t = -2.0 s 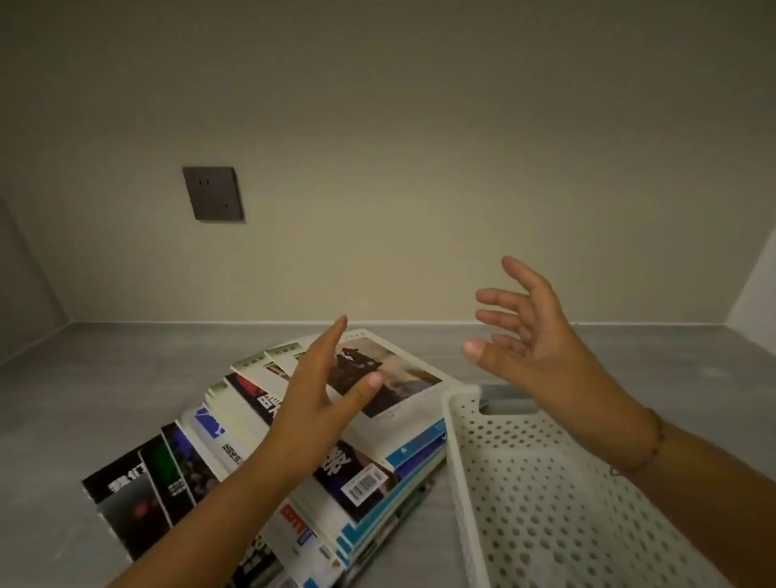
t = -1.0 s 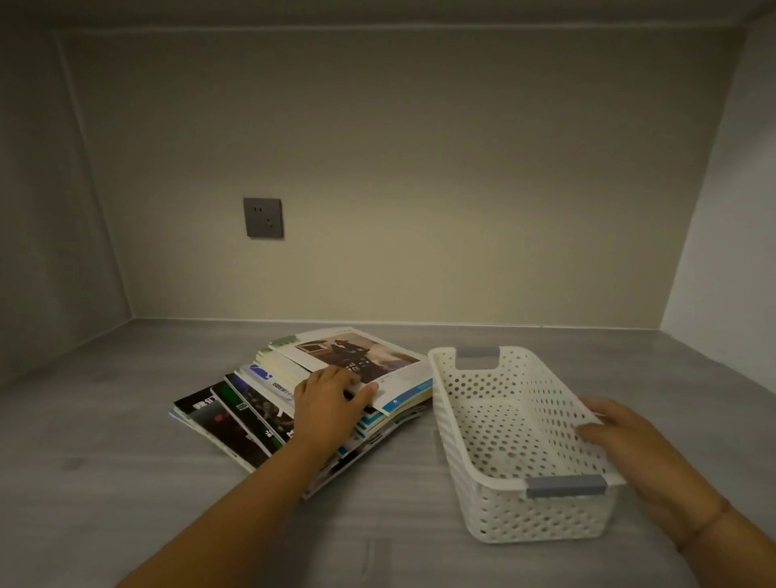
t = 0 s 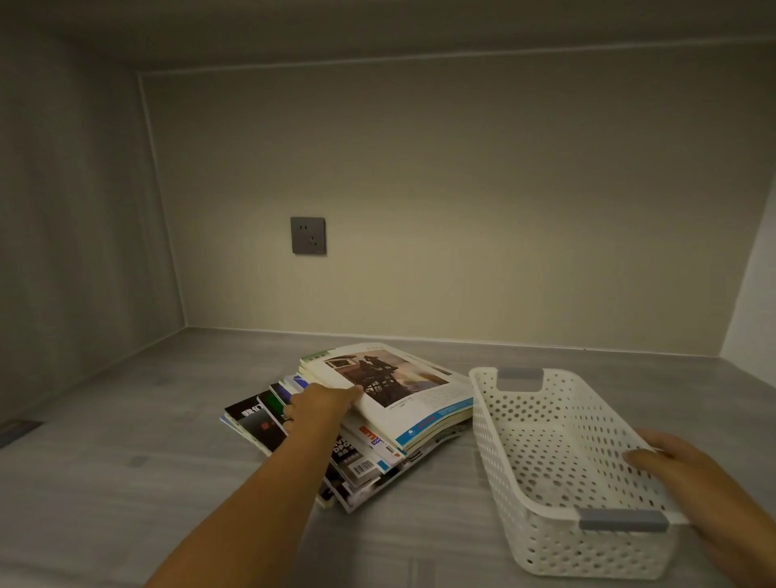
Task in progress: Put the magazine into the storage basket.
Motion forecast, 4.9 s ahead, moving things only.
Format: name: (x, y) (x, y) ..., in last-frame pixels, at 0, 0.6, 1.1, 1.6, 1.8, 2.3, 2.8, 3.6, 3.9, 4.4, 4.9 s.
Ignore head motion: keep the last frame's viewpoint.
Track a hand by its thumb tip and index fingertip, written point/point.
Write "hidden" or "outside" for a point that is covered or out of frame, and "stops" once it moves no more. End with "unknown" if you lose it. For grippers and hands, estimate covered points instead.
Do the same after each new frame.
white magazine with red title and green landscape cover: (386, 382) (395, 374) (430, 242) (604, 299) (669, 337) (667, 334) (665, 344) (638, 404) (627, 390) (624, 391) (638, 391)
left hand: (362, 386)/(315, 398) (374, 370)/(375, 373) (443, 263)/(449, 272) (606, 386)/(583, 329) (610, 400)/(582, 340) (647, 433)/(625, 407) (714, 447)/(662, 338) (582, 353)/(580, 357) (508, 372)/(499, 352) (567, 339)/(583, 355) (578, 343)/(600, 350)
right hand: (623, 450)/(615, 438) (621, 451)/(615, 442) (611, 436)/(602, 431) (576, 468)/(602, 376) (588, 454)/(592, 384) (586, 446)/(621, 364) (610, 431)/(610, 390) (614, 473)/(615, 430) (626, 452)/(620, 406) (621, 448)/(628, 400) (627, 456)/(639, 424)

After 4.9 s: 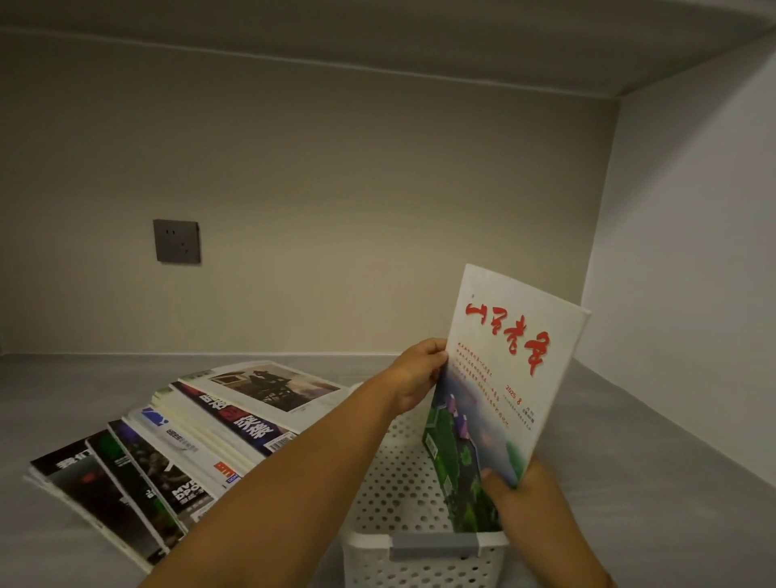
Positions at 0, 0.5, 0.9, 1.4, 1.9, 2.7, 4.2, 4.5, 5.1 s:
white magazine with red title and green landscape cover: (269, 388) (269, 388) (249, 418) (254, 411) (226, 367) (442, 373) (492, 402) (484, 400) (485, 396)
NBA basketball magazine: (236, 418) (236, 418) (236, 418) (236, 418) (236, 418) (236, 418) (258, 414) (245, 419) (263, 410)
left hand: (446, 352)/(465, 358) (285, 403)/(224, 388) (251, 443)/(206, 439) (222, 398)/(220, 407) (205, 357)/(216, 361) (442, 380)/(439, 361) (239, 412)/(190, 411) (210, 425)/(182, 423) (246, 386)/(243, 400)
right hand: (477, 461)/(491, 428) (479, 462)/(490, 422) (482, 464)/(487, 417) (486, 465)/(488, 429) (485, 462)/(489, 423) (496, 444)/(479, 407) (484, 435)/(485, 413) (477, 438)/(481, 406) (478, 440)/(489, 408)

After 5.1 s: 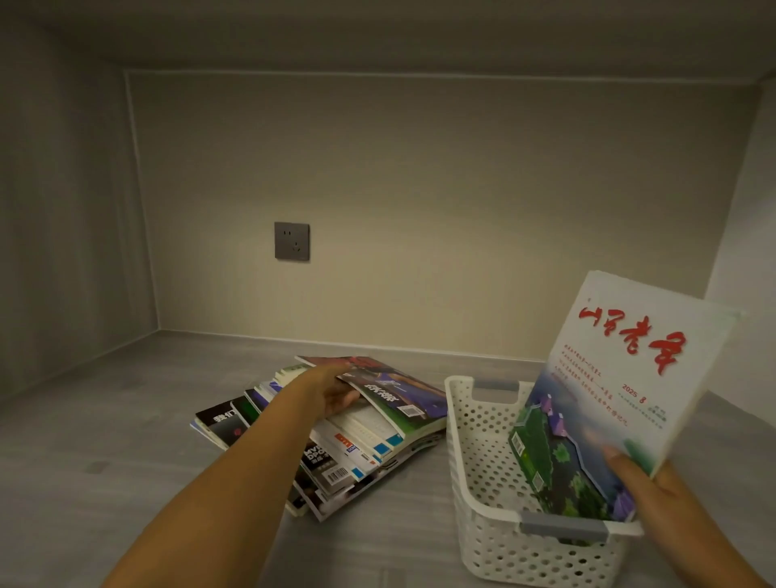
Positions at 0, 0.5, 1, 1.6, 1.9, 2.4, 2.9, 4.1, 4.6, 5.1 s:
NBA basketball magazine: (382, 390) (367, 396) (356, 403) (457, 315) (512, 346) (571, 380) (571, 389) (586, 394) (602, 396) (599, 393)
white magazine with red title and pink cover: hidden hidden hidden (391, 399) (391, 399) (391, 399) (391, 399) (391, 399) (373, 402) (384, 395)
left hand: (357, 370)/(355, 383) (352, 398)/(354, 404) (338, 378)/(335, 376) (467, 307)/(473, 309) (539, 387)/(538, 363) (579, 407)/(584, 378) (526, 337)/(530, 355) (362, 394)/(293, 386) (332, 402)/(284, 393) (334, 379)/(339, 393)
right hand: (598, 443)/(606, 412) (598, 444)/(607, 413) (598, 444)/(602, 411) (590, 440)/(585, 422) (607, 431)/(587, 398) (544, 461)/(558, 381) (580, 450)/(583, 396) (593, 443)/(591, 415) stops

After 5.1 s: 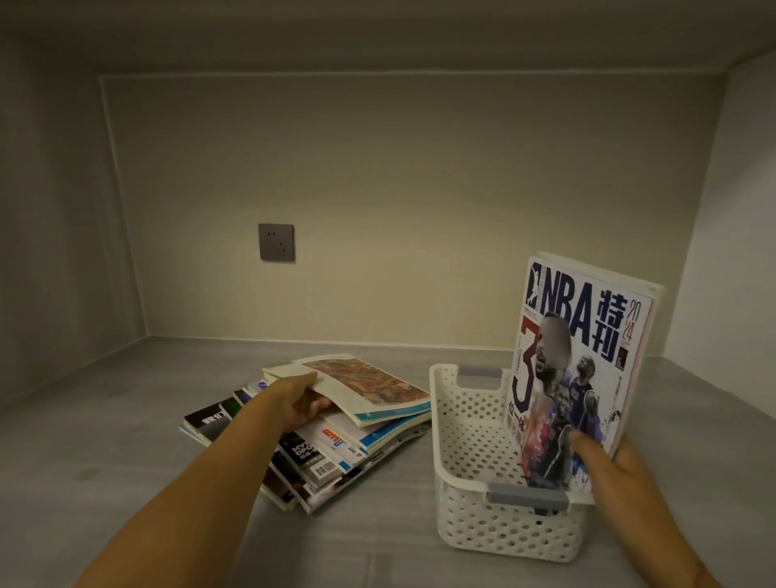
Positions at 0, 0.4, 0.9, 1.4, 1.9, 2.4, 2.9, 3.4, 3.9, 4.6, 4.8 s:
white magazine with red title and pink cover: (354, 386) (351, 346) (469, 333) (564, 365) (573, 371) (570, 368) (575, 374) (569, 370) (560, 374) stops
white magazine with red title and brown cover: hidden (363, 392) (363, 392) (363, 392) (363, 392) (363, 392) (363, 392) (363, 392) (363, 392) (329, 411) (342, 405)
left hand: (320, 376)/(325, 389) (333, 330)/(334, 329) (469, 328)/(472, 351) (560, 404)/(566, 385) (494, 333)/(492, 343) (528, 320)/(541, 342) (592, 255)/(617, 249) (530, 278)/(525, 257) (332, 396)/(266, 393) (294, 386)/(284, 390) (325, 396)/(317, 401)
right hand: (567, 426)/(566, 400) (565, 427)/(560, 407) (562, 426)/(558, 395) (575, 426)/(551, 384) (539, 436)/(553, 384) (542, 437)/(559, 391) (545, 443)/(554, 396) (543, 435)/(551, 400) (550, 439)/(553, 404) stops

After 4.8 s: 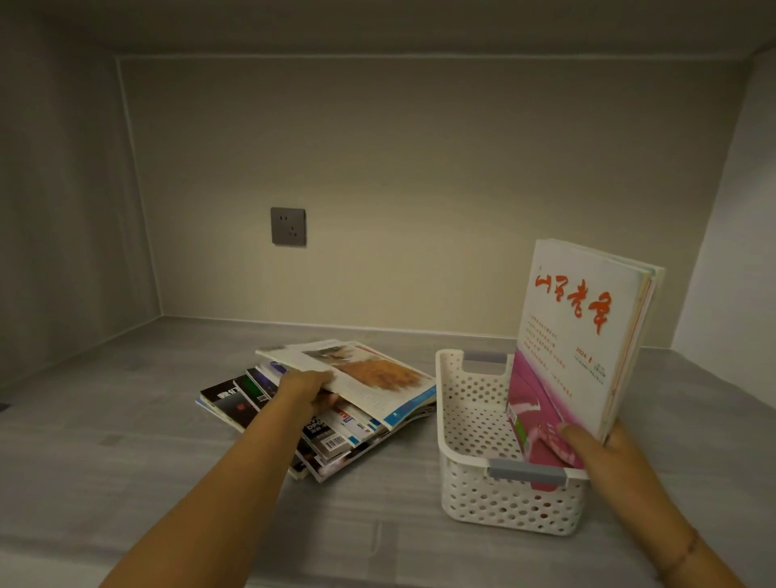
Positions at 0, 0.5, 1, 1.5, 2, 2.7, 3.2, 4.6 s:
white magazine with red title and pink cover: (570, 358) (572, 358) (585, 347) (590, 348) hidden hidden hidden hidden
white magazine with red title and brown cover: (358, 376) (400, 252) (519, 335) (553, 320) (583, 348) (569, 362) stops
white magazine with red title and purple cover: hidden (383, 378) (383, 378) (383, 378) (383, 378) (383, 378) (348, 384) (432, 259)
left hand: (335, 376)/(328, 381) (394, 249)/(400, 248) (519, 343)/(523, 328) (542, 342)/(550, 318) (553, 370)/(570, 378) (350, 377)/(286, 372) (310, 395)/(274, 382) (426, 247)/(429, 266)
right hand: (554, 421)/(561, 388) (552, 418)/(560, 386) (568, 407)/(564, 367) (586, 411)/(567, 364) (545, 420)/(558, 359) (550, 419)/(563, 378) stops

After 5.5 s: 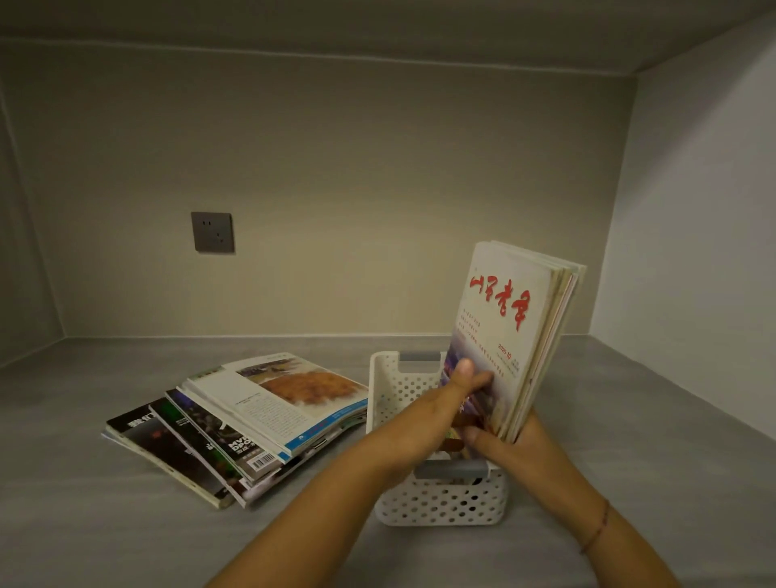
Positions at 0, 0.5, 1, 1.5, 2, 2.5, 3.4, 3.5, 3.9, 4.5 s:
white magazine with red title and purple cover: (495, 339) (486, 352) (486, 352) (493, 342) (486, 351) (485, 354) (519, 324) hidden hidden hidden
white magazine with red title and brown cover: (281, 396) (281, 396) (281, 396) (262, 402) (259, 399) (270, 331) (475, 341) (483, 344) (482, 343) (480, 353)
left hand: (476, 361)/(498, 367) (321, 353)/(314, 348) (256, 403)/(187, 406) (246, 414)/(204, 406) (245, 377)/(248, 384) (275, 315)/(278, 307) (487, 377)/(494, 361) (492, 384)/(493, 357) (501, 405)/(481, 351) (283, 400)/(204, 391)
right hand: (455, 428)/(472, 359) (471, 424)/(482, 371) (479, 425)/(480, 380) (483, 420)/(489, 376) (478, 427)/(485, 382) (478, 427)/(483, 381) (464, 417)/(476, 358) (458, 421)/(473, 359) (467, 433)/(473, 363) (471, 439)/(485, 377)

